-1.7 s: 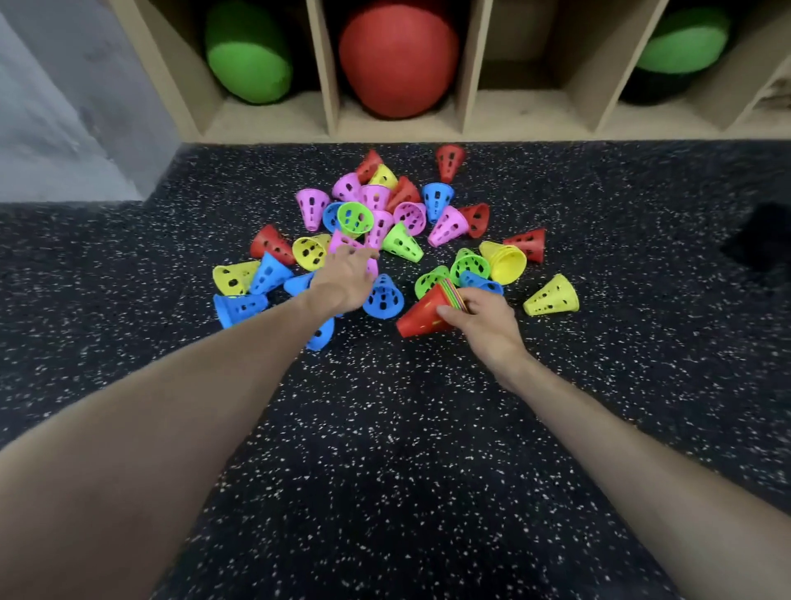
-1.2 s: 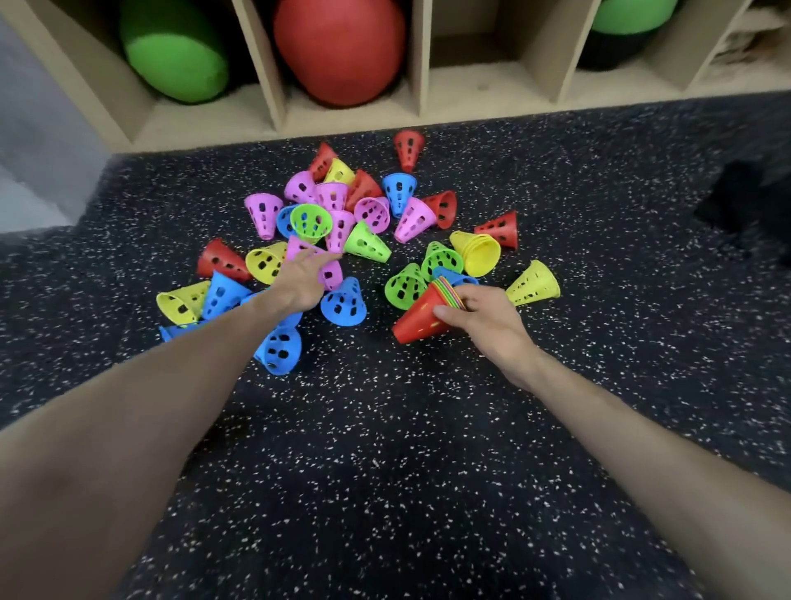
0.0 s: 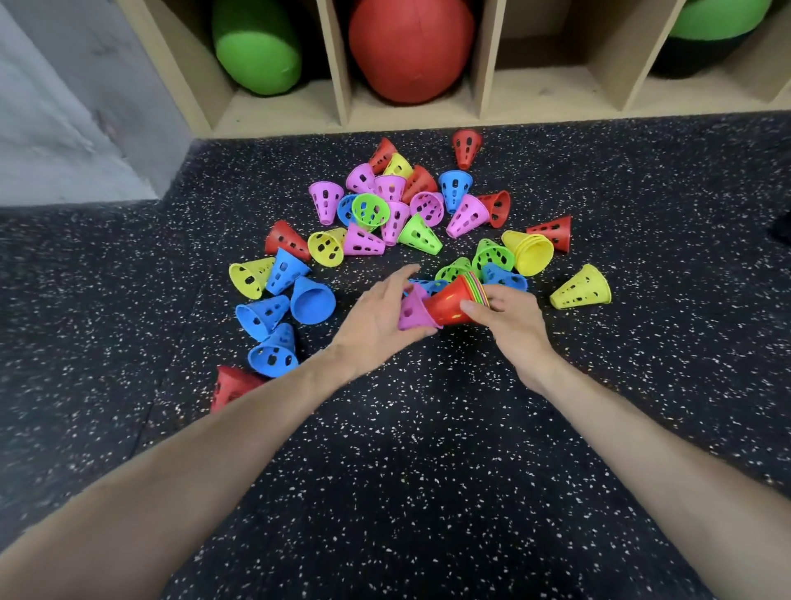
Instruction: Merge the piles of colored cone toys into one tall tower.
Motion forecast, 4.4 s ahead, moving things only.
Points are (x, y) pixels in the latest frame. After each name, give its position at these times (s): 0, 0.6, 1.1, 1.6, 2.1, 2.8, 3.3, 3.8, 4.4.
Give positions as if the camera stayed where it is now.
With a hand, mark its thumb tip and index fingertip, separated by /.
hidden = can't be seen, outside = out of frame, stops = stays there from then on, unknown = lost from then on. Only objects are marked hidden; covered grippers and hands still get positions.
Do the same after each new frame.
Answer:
short stack of nested colored cones: (455, 301) (445, 311) (428, 322) (425, 333) (426, 340) (419, 337) (435, 339) (431, 341) (428, 352)
pink perforated cone: (415, 310) (426, 320) (403, 338) (398, 351) (399, 358) (393, 354) (408, 355) (405, 355) hidden
solid-looking blue cone: (311, 301) (311, 301) (311, 301) (311, 301) (311, 301) (308, 304) (351, 348) (361, 349) (390, 346)
left hand: (435, 331)/(412, 265) (446, 338)/(422, 284) (320, 340)/(301, 319) (280, 339)/(275, 334) (284, 325)/(279, 315) (296, 305)/(296, 301) (360, 346)/(351, 340) (381, 355)/(362, 332) (400, 372)/(377, 330)
right hand: (461, 303)/(458, 295) (440, 332)/(436, 316) (425, 343)/(420, 326) (421, 354)/(414, 340) (422, 360)/(415, 346) (413, 356)/(409, 341) (428, 357)/(422, 343) (422, 356)/(416, 346) (424, 361)/(411, 351)

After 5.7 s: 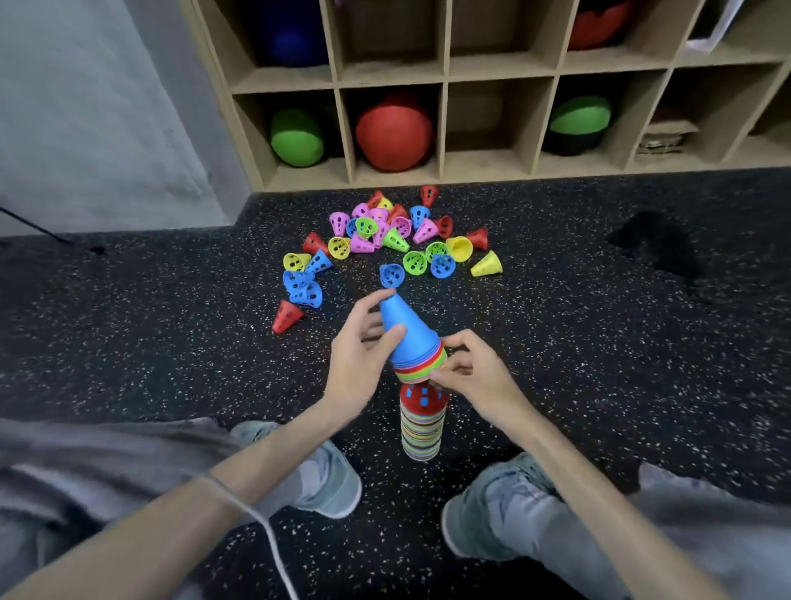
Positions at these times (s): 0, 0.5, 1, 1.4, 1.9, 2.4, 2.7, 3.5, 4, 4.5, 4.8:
short stack of nested colored cones: (423, 367) (425, 400) (423, 408) (423, 408) hidden hidden hidden hidden hidden hidden hidden
solid-looking blue cone: (408, 332) (423, 367) (425, 376) (425, 376) (425, 376) hidden hidden hidden hidden hidden hidden
blue perforated cone: (392, 275) (392, 275) (392, 275) (392, 275) (392, 275) (392, 275) (392, 275) (392, 275) (381, 286) (384, 286) (376, 291)
left hand: (399, 330)/(393, 296) (419, 368)/(423, 331) (422, 357)/(433, 333) (419, 259)/(411, 212) (395, 176)/(400, 136) (399, 242)/(399, 219) (391, 273)/(384, 254) (379, 285)/(370, 268) (386, 290)/(375, 276) (386, 290)/(378, 273) (380, 294)/(369, 271)
right hand: (430, 374)/(438, 352) (445, 391)/(447, 377) (446, 359)/(444, 348) (443, 243)/(447, 214) (433, 140)/(431, 120) (459, 226)/(453, 211) (444, 260)/(439, 247) (431, 273)/(430, 265) (439, 276)/(439, 268) (443, 265)/(443, 257) (461, 246)/(459, 240)

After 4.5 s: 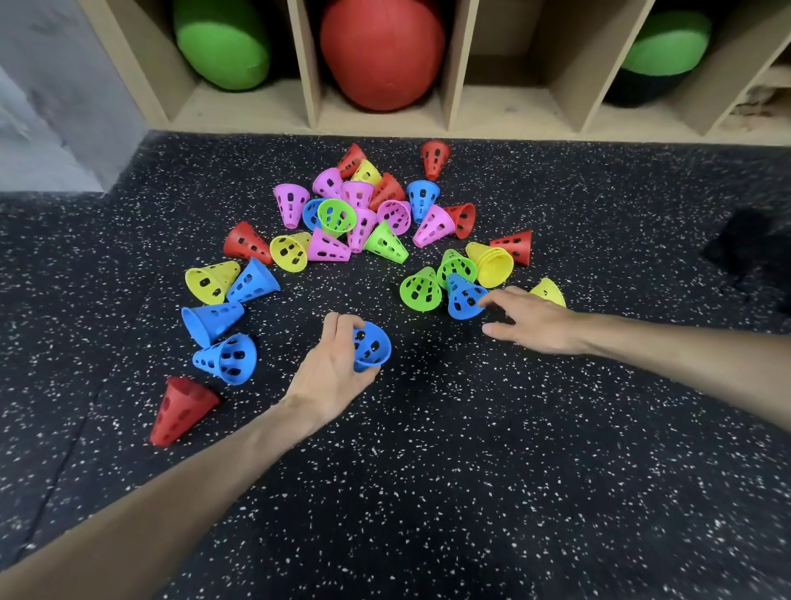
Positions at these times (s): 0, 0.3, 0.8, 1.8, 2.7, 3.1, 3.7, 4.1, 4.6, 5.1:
blue perforated cone: (368, 346) (355, 351) (347, 360) (344, 351) (305, 368) (305, 338) (322, 335) (327, 349) (330, 352) (324, 344)
yellow perforated cone: (548, 293) (548, 293) (534, 301) (346, 325) (310, 342) (313, 312) (321, 331) (329, 345) (332, 348) (325, 341)
red perforated cone: (182, 409) (182, 409) (182, 409) (182, 409) (188, 402) (258, 381) (317, 360) stops
green perforated cone: (421, 289) (421, 289) (421, 289) (421, 289) (421, 289) (421, 289) (421, 289) (421, 289) (391, 281) (338, 310)
left hand: (374, 364)/(358, 328) (363, 367)/(342, 319) (348, 381)/(337, 328) (356, 366)/(330, 322) (208, 409)/(176, 367) (278, 392)/(232, 343) (341, 370)/(309, 312) (336, 371)/(312, 327) (336, 371)/(314, 327) (333, 364)/(303, 321)
right hand: (484, 326)/(478, 301) (516, 288)/(508, 269) (536, 319)/(528, 295) (352, 334)/(337, 317) (315, 358)/(299, 335) (316, 329)/(306, 304) (325, 344)/(312, 330) (401, 316)/(386, 299) (408, 311)/(399, 264) (349, 304)/(355, 321)

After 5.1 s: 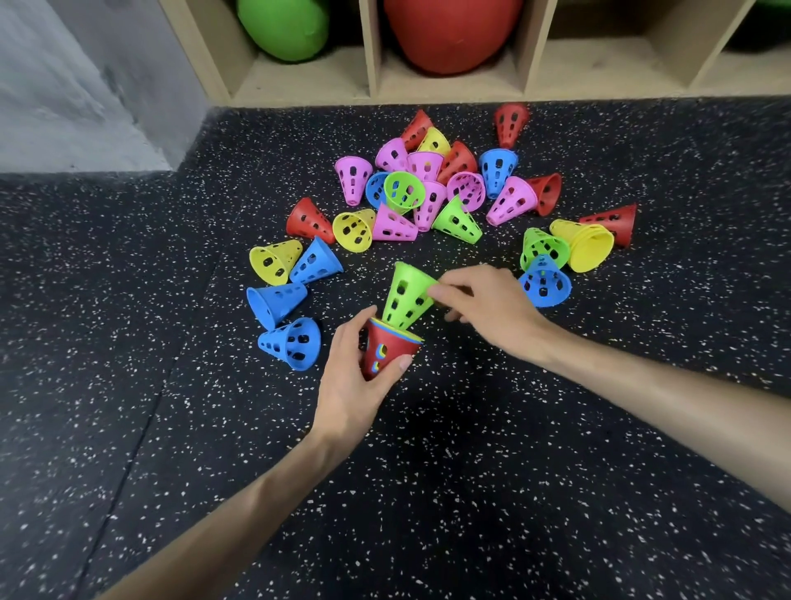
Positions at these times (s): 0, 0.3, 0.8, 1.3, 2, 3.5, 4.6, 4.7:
blue perforated cone: (395, 333) (391, 322) (423, 287) (459, 279) (477, 274) hidden hidden hidden
red perforated cone: (389, 350) (384, 339) (414, 308) (451, 298) (472, 290) hidden hidden hidden
green perforated cone: (409, 294) (391, 317) (425, 282) (466, 266) (488, 259) hidden hidden hidden
left hand: (407, 355)/(374, 306) (404, 345)/(354, 287) (398, 290)/(394, 268) (407, 245)/(415, 230) (392, 242)/(392, 227) unknown
right hand: (427, 289)/(432, 309) (406, 317)/(414, 344) (427, 300)/(431, 308) (465, 291)/(464, 294) (483, 287)/(485, 289) unknown

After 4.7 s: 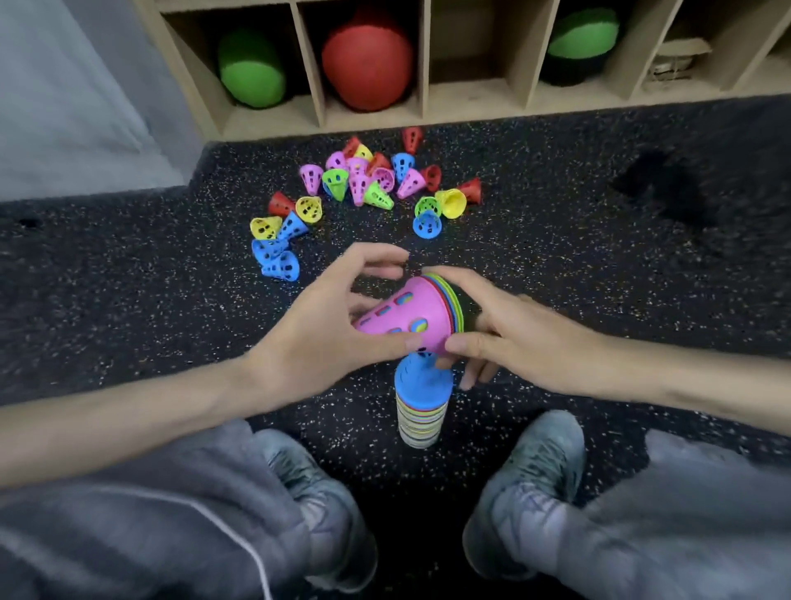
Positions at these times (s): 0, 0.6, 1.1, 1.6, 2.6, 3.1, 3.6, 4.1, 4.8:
green perforated cone: (451, 301) (452, 330) (455, 361) hidden hidden hidden hidden hidden hidden
pink perforated cone: (408, 315) (398, 336) (414, 361) (427, 365) (421, 349) hidden hidden hidden hidden
blue perforated cone: (282, 266) (282, 266) (282, 266) (282, 266) (282, 266) (282, 266) (282, 266) (286, 265) (320, 273)
left hand: (428, 345)/(410, 257) (415, 350)/(398, 292) (426, 376)/(419, 321) (447, 380)/(436, 327) (325, 221)/(327, 181) (299, 265)/(293, 237) (289, 280)/(271, 248) (291, 276)/(280, 244) (333, 277)/(311, 264)
right hand: (441, 339)/(420, 275) (436, 367)/(427, 310) (456, 376)/(437, 339) (465, 370)/(442, 340) (364, 196)/(352, 157) (354, 234)/(349, 213) (356, 248)/(354, 232) (381, 245)/(382, 235) (407, 237)/(414, 217)

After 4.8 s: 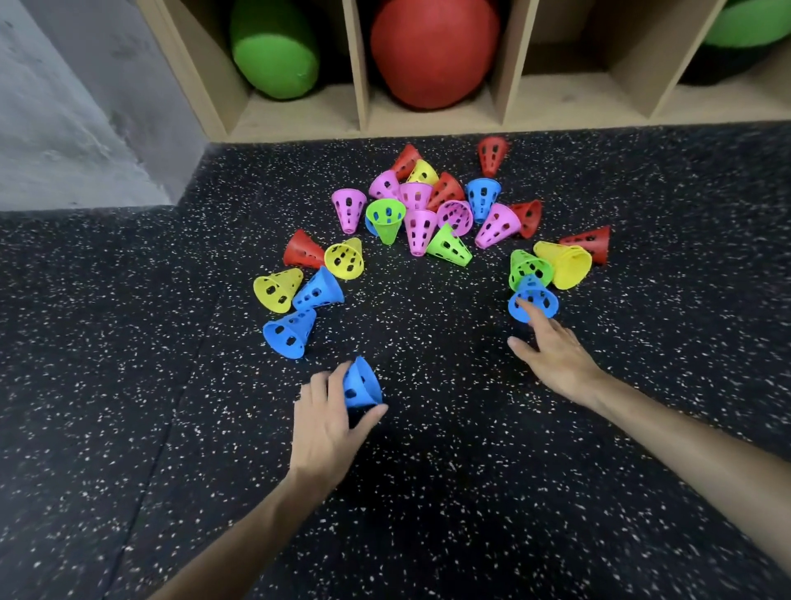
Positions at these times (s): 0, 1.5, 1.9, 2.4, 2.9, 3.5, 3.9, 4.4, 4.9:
blue perforated cone: (360, 385) (358, 385) (357, 384) (356, 384) (355, 384) (350, 389) (350, 391) (374, 349) (415, 316)
blue perforated cone: (533, 299) (513, 302) (512, 312) (517, 304) stops
green perforated cone: (529, 268) (529, 268) (529, 268) (487, 264) (448, 282) (373, 364) (357, 370) (380, 330) (423, 303)
left hand: (382, 401)/(344, 365) (365, 399)/(341, 373) (364, 399)/(340, 373) (363, 398)/(342, 371) (364, 398)/(340, 372) (361, 395)/(341, 367) (362, 396)/(331, 360) (393, 354)/(360, 315) (426, 324)/(400, 286)
right hand: (511, 337)/(520, 298) (541, 296)/(530, 291) (532, 289)/(519, 297) (492, 285)/(497, 257) (469, 282)/(464, 283) (392, 366)/(389, 381) (379, 377)/(380, 396) (410, 321)/(391, 330) (506, 236)/(490, 238)

